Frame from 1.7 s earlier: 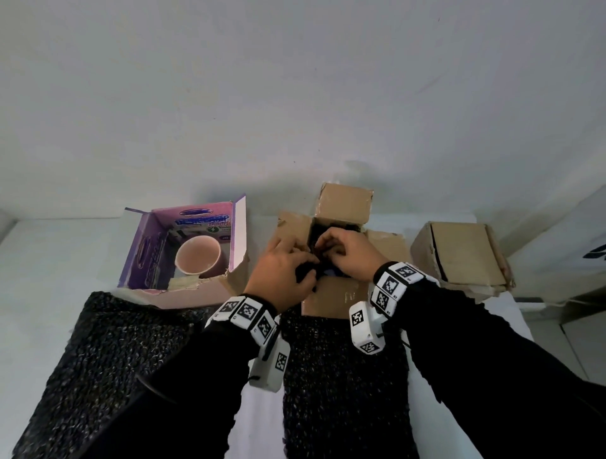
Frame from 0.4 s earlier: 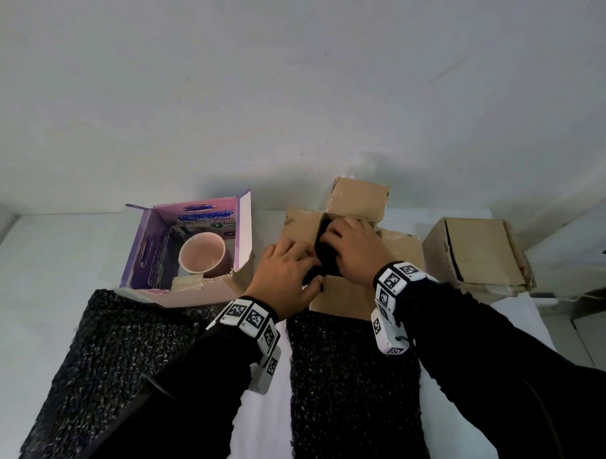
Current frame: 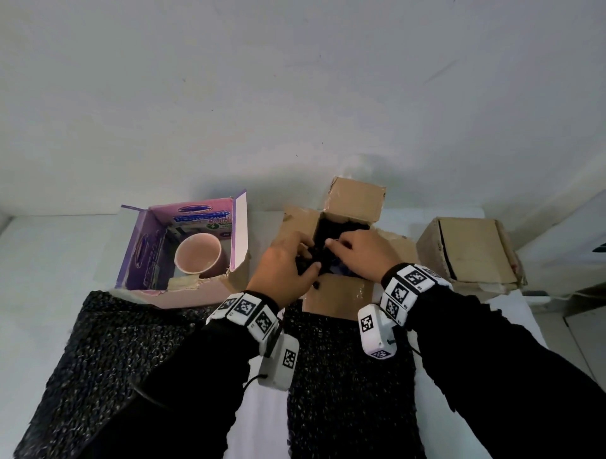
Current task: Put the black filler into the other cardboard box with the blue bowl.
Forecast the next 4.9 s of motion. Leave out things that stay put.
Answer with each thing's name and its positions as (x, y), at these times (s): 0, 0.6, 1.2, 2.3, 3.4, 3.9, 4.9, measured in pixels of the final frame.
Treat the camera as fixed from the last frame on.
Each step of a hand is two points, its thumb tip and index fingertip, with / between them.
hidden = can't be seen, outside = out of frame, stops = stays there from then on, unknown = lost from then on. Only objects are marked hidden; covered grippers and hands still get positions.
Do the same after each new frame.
black filler wad: (331, 242) (340, 236) (335, 238) (342, 234) (342, 234) (334, 235) (339, 228)
left hand: (314, 263)/(312, 246) (307, 268)/(312, 250) (307, 271)/(316, 250) (297, 291)/(300, 274) (306, 280)/(305, 270) (304, 276)/(306, 270) (331, 289)/(332, 284)
right hand: (326, 241)/(340, 258) (321, 260)/(313, 270) (327, 274)/(331, 262) (327, 288)/(333, 273) (341, 273)/(344, 272) (333, 266)/(313, 255) (362, 275)/(364, 273)

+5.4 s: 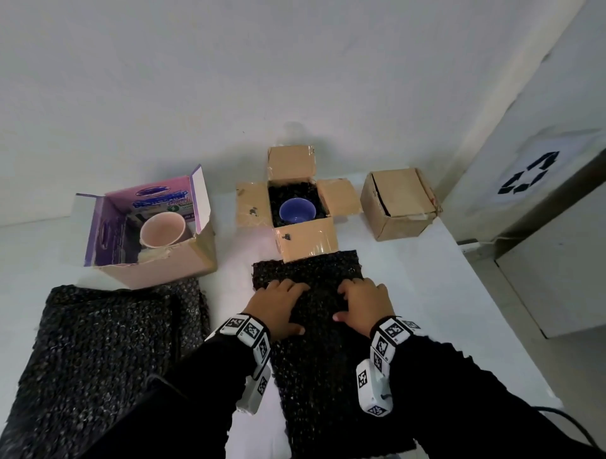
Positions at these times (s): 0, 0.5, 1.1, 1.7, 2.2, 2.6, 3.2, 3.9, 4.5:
open brown cardboard box: (297, 208) (297, 208) (297, 208) (297, 208) (297, 208) (297, 208) (299, 202) (305, 197) (307, 193)
small black filler piece: (320, 312) (327, 287) (318, 255) (321, 215) (317, 199) (315, 200) (316, 210) stops
left hand: (305, 330)/(308, 284) (302, 272)/(307, 264) (289, 261)/(286, 253) (296, 216)/(299, 212) (314, 241)/(320, 229) (314, 228)/(320, 216) (306, 221)/(306, 218) (306, 218)/(304, 210) (301, 217)/(301, 211)
right hand: (333, 312)/(339, 286) (326, 301)/(332, 273) (321, 277)/(318, 256) (337, 214)/(335, 214) (325, 187)/(317, 190) (320, 194)/(311, 194) (321, 195)/(313, 197) (331, 228)/(321, 208) (319, 224)/(316, 218)

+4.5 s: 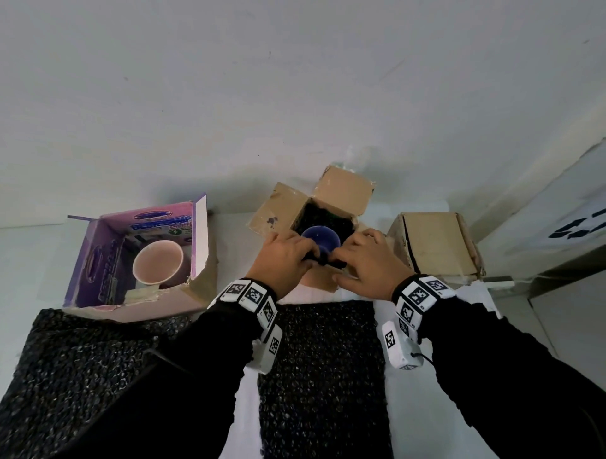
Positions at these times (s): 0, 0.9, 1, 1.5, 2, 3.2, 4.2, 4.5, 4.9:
open brown cardboard box: (324, 235) (320, 235) (320, 235) (321, 243) (320, 244) (316, 238) (315, 239) stops
left hand: (314, 263)/(314, 255) (313, 275)/(310, 270) (315, 274)/(312, 268) (312, 237)/(309, 228) (305, 241)/(299, 239) (305, 279)/(302, 267) (283, 266)/(285, 264) (288, 270)/(287, 267) (322, 262)/(290, 256)
right hand: (334, 277)/(331, 265) (331, 279)/(338, 274) (332, 265)/(335, 264) (337, 233)/(331, 223) (324, 238)/(331, 237) (328, 270)/(322, 258) (330, 271)/(323, 256) (335, 280)/(332, 269) (319, 261)/(342, 256)

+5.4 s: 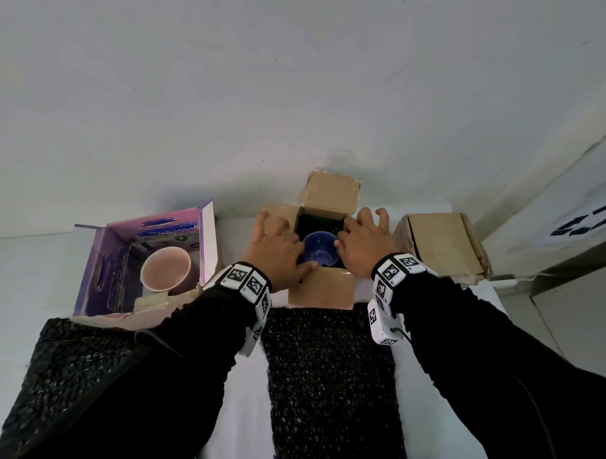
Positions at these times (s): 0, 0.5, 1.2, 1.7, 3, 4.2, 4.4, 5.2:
open brown cardboard box: (323, 244) (321, 249) (321, 249) (321, 249) (324, 254) (322, 283) (323, 282) (324, 288)
black bubble wrap sheet: (334, 383) (334, 383) (355, 390) (322, 235) (319, 227) (320, 245) (322, 244) (324, 249)
left hand: (318, 261)/(298, 253) (321, 302)/(314, 273) (302, 338)/(290, 331) (261, 241)/(288, 189) (296, 292)/(300, 275) (308, 324)/(293, 312) (300, 323)/(286, 314) (303, 243)/(283, 221)
right hand: (336, 238)/(343, 241) (362, 305)/(370, 305) (359, 316)/(359, 307) (366, 223)/(361, 199) (334, 288)/(338, 263) (323, 316)/(343, 316) (327, 313)/(345, 305) (376, 224)/(375, 238)

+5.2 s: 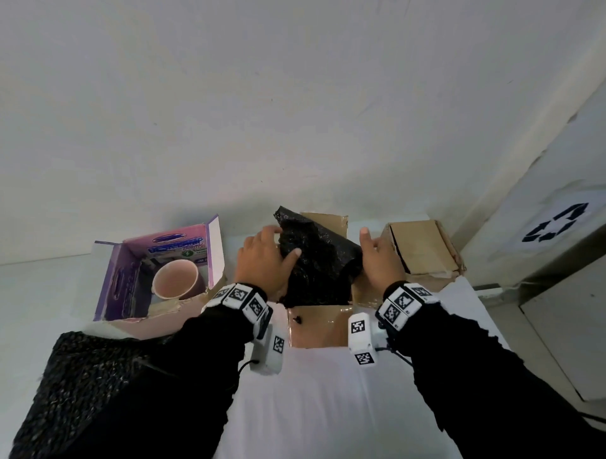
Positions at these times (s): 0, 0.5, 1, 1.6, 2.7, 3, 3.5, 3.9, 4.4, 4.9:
open brown cardboard box: (320, 292) (320, 292) (320, 292) (320, 292) (320, 292) (320, 292) (318, 286) (311, 289) (305, 288) (304, 287)
black bubble wrap sheet: (318, 259) (319, 253) (315, 263) (315, 274) (312, 283) (313, 284) (311, 284) (307, 286) (301, 287) (300, 286)
left hand: (299, 248)/(281, 231) (310, 245)/(272, 205) (293, 267)/(293, 247) (296, 278)/(305, 263) (294, 290)/(290, 277) (292, 291)/(287, 277) (293, 286)/(290, 277) (290, 270)/(294, 265) (286, 290)/(280, 291) (280, 290)/(274, 290)
right hand: (361, 229)/(362, 243) (345, 245)/(331, 220) (342, 263)/(337, 245) (332, 273)/(323, 263) (330, 274)/(324, 272) (340, 278)/(331, 270) (334, 274)/(325, 270) (326, 289)/(326, 278) (307, 286)/(293, 265) (309, 282)/(293, 269)

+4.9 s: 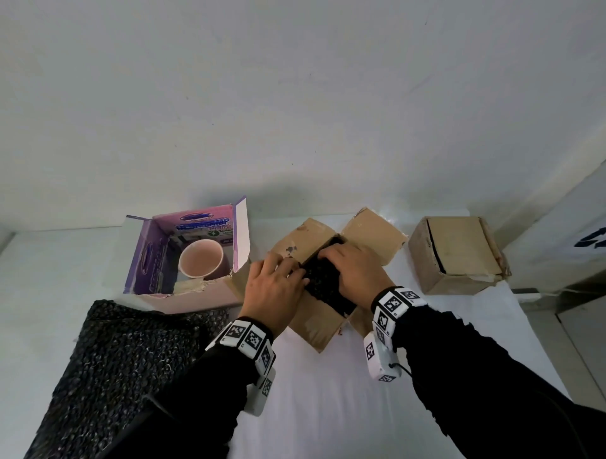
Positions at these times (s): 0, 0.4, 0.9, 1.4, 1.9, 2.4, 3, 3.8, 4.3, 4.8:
open brown cardboard box: (329, 278) (331, 279) (332, 280) (334, 276) (340, 277) (341, 277) (342, 275) (340, 288) stops
black bubble wrap sheet: (325, 276) (321, 278) (326, 278) (326, 276) (333, 273) (341, 274) (342, 273) (335, 279) stops
left hand: (305, 279)/(298, 278) (303, 278)/(296, 264) (297, 282)/(300, 264) (303, 290)/(291, 272) (325, 306)/(307, 288) (330, 313)/(336, 298) (334, 310)/(333, 306) (324, 308)/(329, 303) (321, 297)/(312, 264) (327, 294)/(318, 269)
right hand: (335, 273)/(319, 258) (326, 275)/(312, 265) (329, 279)/(306, 272) (314, 276)/(299, 272) (334, 297)/(339, 294) (358, 322)/(366, 303) (360, 326)/(371, 296) (357, 292)/(355, 279) (354, 284)/(354, 277) (342, 288)/(353, 273)

